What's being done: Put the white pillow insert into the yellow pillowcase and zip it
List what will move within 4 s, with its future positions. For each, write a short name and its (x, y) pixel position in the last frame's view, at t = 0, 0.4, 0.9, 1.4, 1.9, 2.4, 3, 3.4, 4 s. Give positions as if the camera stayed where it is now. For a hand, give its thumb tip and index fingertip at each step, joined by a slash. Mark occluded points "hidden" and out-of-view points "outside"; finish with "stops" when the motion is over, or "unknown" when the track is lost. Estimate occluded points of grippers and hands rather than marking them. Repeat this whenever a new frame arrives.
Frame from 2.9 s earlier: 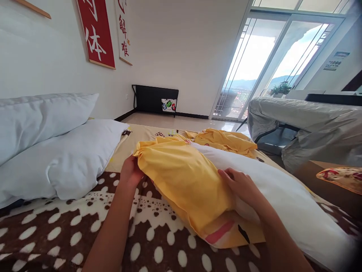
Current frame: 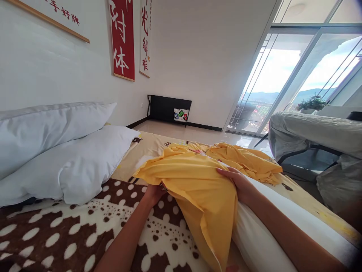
yellow pillowcase with carrot print: (198, 189) (205, 182) (199, 185) (198, 188) (202, 184) (201, 186) (199, 187) (200, 186) (195, 186)
white pillow insert with dark patch: (271, 223) (276, 224) (278, 226) (275, 224) (278, 229) (283, 229) (286, 233) (283, 229) (283, 231)
left hand: (162, 176)/(164, 176) (187, 191)/(192, 193) (208, 219)/(211, 218) unknown
right hand: (214, 169)/(214, 169) (221, 167)/(220, 167) (220, 167)/(217, 165) (219, 169)/(220, 167) (225, 167)/(225, 165) (227, 167)/(228, 165) (227, 166)/(225, 164) (225, 168)/(226, 167) (221, 170)/(224, 170)

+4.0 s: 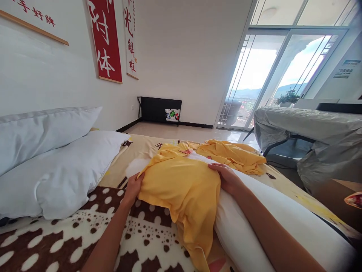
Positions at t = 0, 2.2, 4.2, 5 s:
yellow pillowcase with carrot print: (184, 185) (167, 202) (175, 197) (170, 195)
white pillow insert with dark patch: (263, 219) (254, 227) (242, 210) (246, 224)
left hand: (146, 172)/(147, 174) (128, 173)/(126, 180) unknown
right hand: (207, 167)/(210, 166) (191, 182)/(193, 181) (143, 151)/(139, 155) (142, 140)/(144, 145)

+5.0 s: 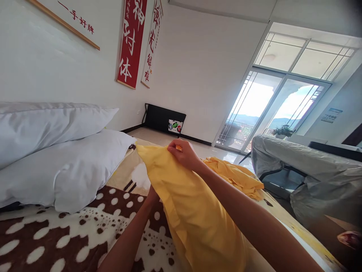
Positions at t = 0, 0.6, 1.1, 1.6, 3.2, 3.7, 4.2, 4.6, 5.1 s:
yellow pillowcase with carrot print: (192, 204) (200, 207) (202, 211) (203, 215) (175, 213) (175, 212) (176, 198) (182, 156) (183, 157)
white pillow insert with dark patch: (269, 238) (277, 263) (276, 267) (297, 257) (276, 260) (266, 245) (259, 236) (315, 204) (321, 223)
right hand: (169, 148)/(169, 153) (188, 140)/(187, 146) (183, 140)/(182, 146) (179, 142)/(178, 147) (232, 188)/(224, 184) unknown

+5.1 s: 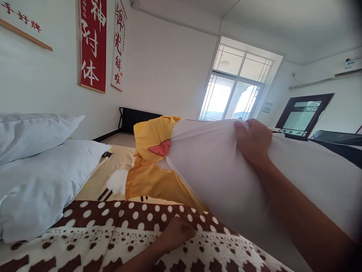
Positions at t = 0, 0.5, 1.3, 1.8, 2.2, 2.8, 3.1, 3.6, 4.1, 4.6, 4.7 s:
yellow pillowcase with carrot print: (154, 155) (126, 174) (111, 173) (110, 187) (108, 192) (140, 175) (136, 174) (142, 179) (149, 177) (142, 166) (145, 166)
white pillow insert with dark patch: (243, 181) (218, 187) (235, 200) (258, 214) (251, 216) (251, 210) (257, 204) (246, 211) (227, 205) (206, 186) (205, 188)
left hand: (197, 227)/(195, 231) (180, 207)/(182, 221) (159, 191)/(166, 178) (142, 152)/(135, 158) (141, 152)/(140, 153) (196, 155)/(194, 154) (184, 155)/(184, 155) (205, 190)/(203, 184) (104, 147)/(107, 139) (103, 156)/(102, 157) (97, 155)/(94, 156)
right hand: (236, 123)/(238, 127) (199, 145)/(201, 149) (194, 183)/(191, 160) (164, 170)/(159, 156) (158, 187)/(151, 165) (163, 167)/(156, 165) (187, 179)/(181, 178) (163, 153)/(168, 162) (179, 144)/(182, 150) (186, 144)/(188, 150) (192, 141)/(193, 146)

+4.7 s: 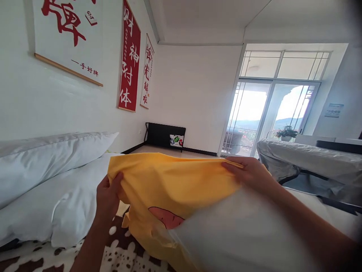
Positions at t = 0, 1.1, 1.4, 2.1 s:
yellow pillowcase with carrot print: (167, 189) (157, 213) (157, 212) (161, 211)
white pillow insert with dark patch: (249, 234) (261, 241) (256, 244) (272, 256)
left hand: (124, 173)/(122, 172) (101, 180)/(100, 177) (101, 178)/(98, 178) (102, 178)/(99, 174)
right hand: (223, 163)/(224, 169) (128, 186)/(143, 181) (139, 182)/(156, 186) (166, 170)/(173, 177)

